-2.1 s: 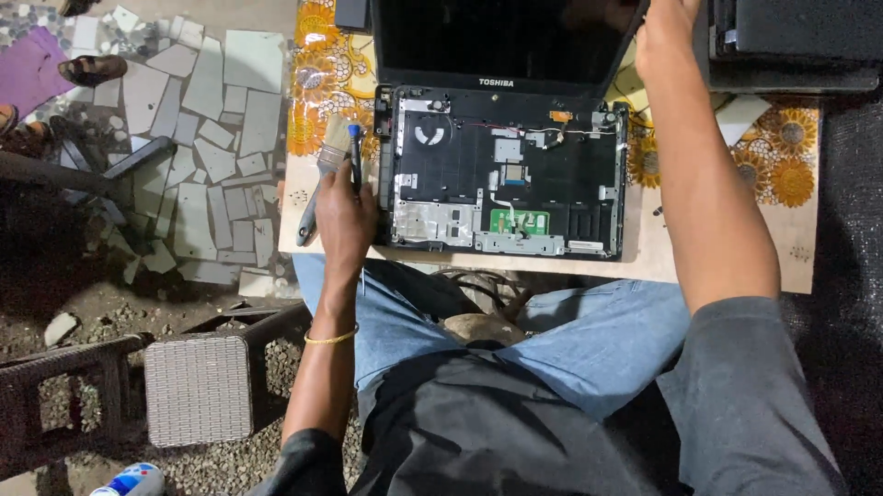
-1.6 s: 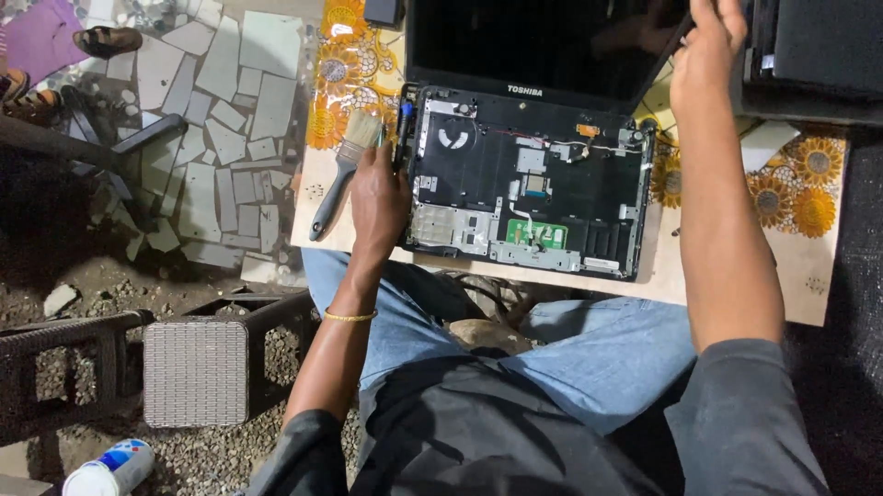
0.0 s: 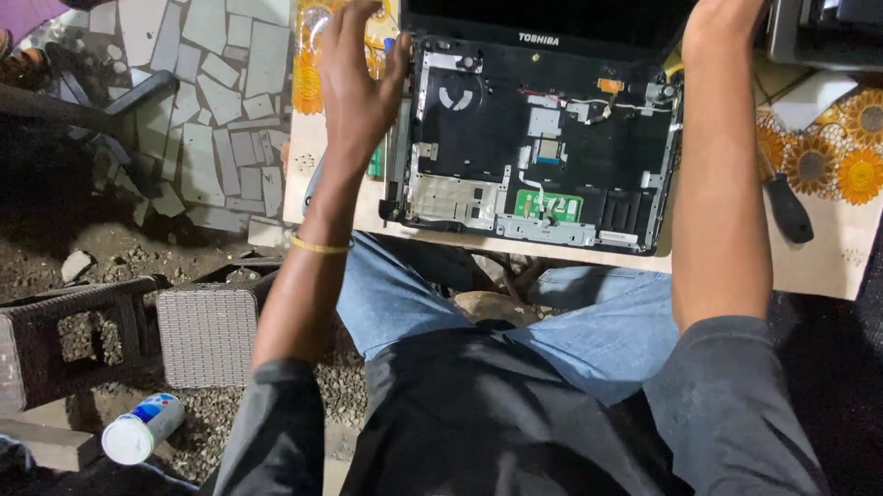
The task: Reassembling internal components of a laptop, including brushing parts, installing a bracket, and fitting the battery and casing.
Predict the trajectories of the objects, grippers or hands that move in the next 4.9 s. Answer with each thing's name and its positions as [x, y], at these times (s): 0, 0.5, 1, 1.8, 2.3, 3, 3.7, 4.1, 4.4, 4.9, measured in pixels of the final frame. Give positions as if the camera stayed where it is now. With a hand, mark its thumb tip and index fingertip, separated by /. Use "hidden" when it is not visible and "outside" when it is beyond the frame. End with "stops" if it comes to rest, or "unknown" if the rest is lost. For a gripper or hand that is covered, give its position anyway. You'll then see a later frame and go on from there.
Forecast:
black laptop battery: hidden hidden hidden [354, 218] [412, 225] [431, 238] [429, 241] [426, 244] [425, 242] [323, 25]

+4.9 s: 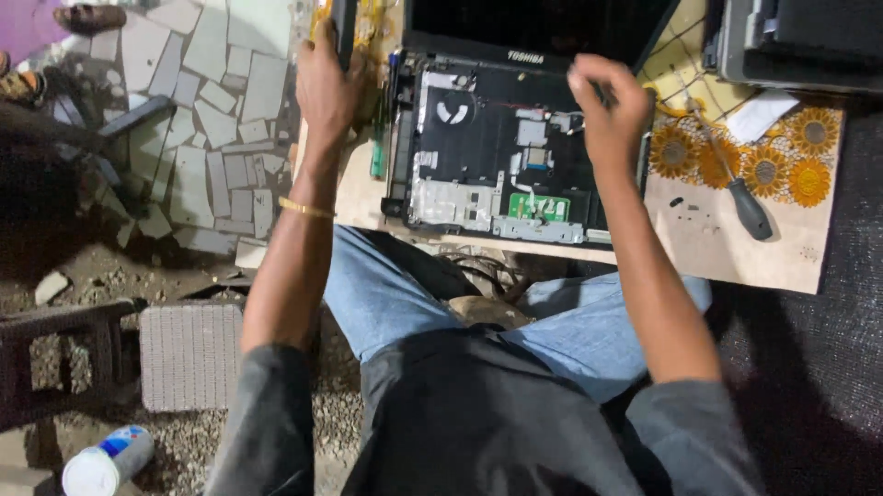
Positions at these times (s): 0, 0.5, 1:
black laptop battery: [342, 30] [368, 7] [368, 7]
black laptop top casing with touchpad board: [524, 154] [524, 154] [523, 180]
left hand: [358, 52]/[336, 25] [388, 80]/[376, 64] [419, 177]/[402, 143]
right hand: [578, 80]/[577, 72] [623, 213]/[649, 194] [628, 241]/[646, 222]

